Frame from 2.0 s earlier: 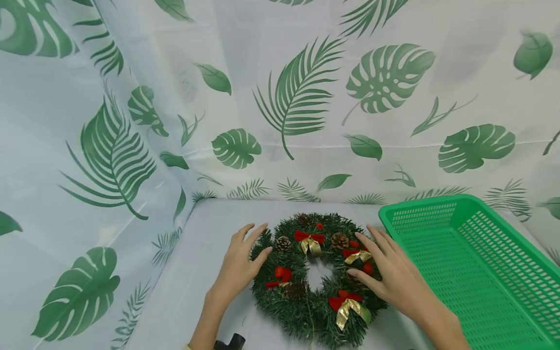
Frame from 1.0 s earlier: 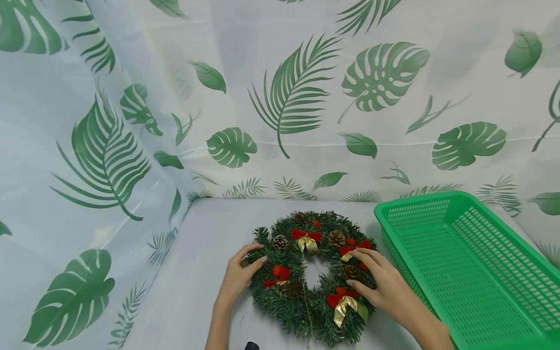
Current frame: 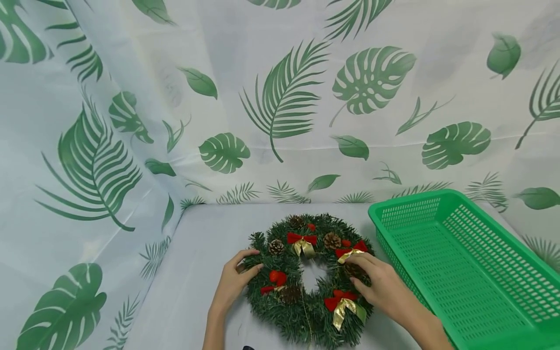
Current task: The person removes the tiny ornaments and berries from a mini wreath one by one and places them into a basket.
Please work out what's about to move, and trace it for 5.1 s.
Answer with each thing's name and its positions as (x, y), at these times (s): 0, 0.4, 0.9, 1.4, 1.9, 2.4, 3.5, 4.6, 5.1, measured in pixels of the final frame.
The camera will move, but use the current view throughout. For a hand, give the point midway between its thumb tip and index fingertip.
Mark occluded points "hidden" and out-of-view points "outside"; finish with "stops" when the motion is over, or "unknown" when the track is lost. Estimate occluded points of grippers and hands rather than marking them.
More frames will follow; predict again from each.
small brown pine cone: (353, 269) (359, 265) (374, 258) (389, 245) (404, 235) (402, 231) (394, 229) stops
right hand: (356, 269) (362, 265) (377, 260) (394, 248) (410, 236) (405, 232) (396, 235) stops

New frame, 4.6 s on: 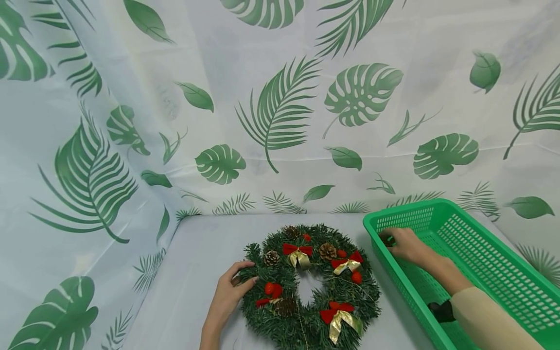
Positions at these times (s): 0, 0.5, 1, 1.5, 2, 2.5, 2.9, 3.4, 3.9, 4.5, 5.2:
right hand: (390, 243) (390, 242) (391, 243) (395, 242) (396, 238) (391, 237) (379, 239) (363, 241) (349, 246) (341, 248) (335, 249)

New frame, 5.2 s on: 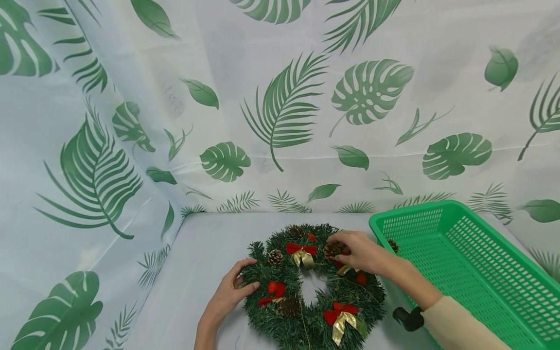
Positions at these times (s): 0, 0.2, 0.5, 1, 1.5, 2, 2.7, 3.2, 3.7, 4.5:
small brown pine cone: (333, 251) (332, 251) (332, 251) (331, 250) (330, 250) (330, 249) (332, 250) (337, 250) (347, 248) (369, 237)
right hand: (340, 250) (338, 250) (338, 250) (336, 250) (335, 249) (336, 248) (337, 249) (342, 248) (352, 247) (377, 236)

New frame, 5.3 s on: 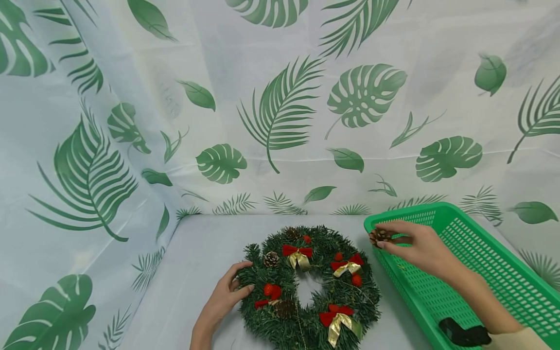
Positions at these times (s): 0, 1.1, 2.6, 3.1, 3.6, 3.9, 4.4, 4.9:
small brown pine cone: (379, 237) (396, 239) (397, 249) (397, 252) (395, 253) stops
right hand: (387, 235) (404, 235) (404, 247) (402, 251) (399, 255) (400, 257) stops

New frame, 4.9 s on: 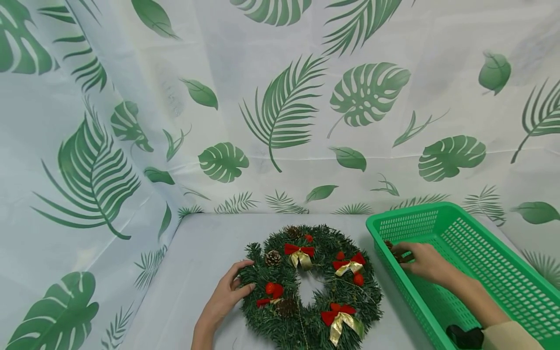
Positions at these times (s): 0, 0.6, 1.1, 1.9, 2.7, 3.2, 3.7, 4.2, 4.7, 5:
right hand: (404, 260) (406, 258) (406, 253) (398, 245) (386, 237) (377, 235) (368, 234) (360, 232) (351, 232) (346, 233)

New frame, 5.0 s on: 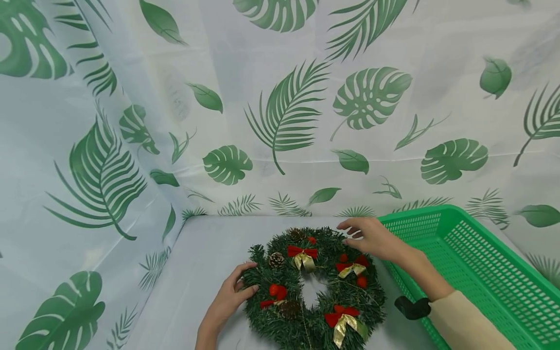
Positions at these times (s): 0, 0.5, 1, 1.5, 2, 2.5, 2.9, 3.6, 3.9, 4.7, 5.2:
small brown pine cone: (297, 235) (297, 235) (297, 235) (297, 235) (297, 235) (298, 234) (299, 234) (299, 234) (300, 234) (305, 231) (311, 231)
right hand: (349, 235) (342, 236) (333, 238) (322, 238) (315, 235) (307, 234) (303, 235) (303, 234) (304, 234) (308, 231) (314, 231)

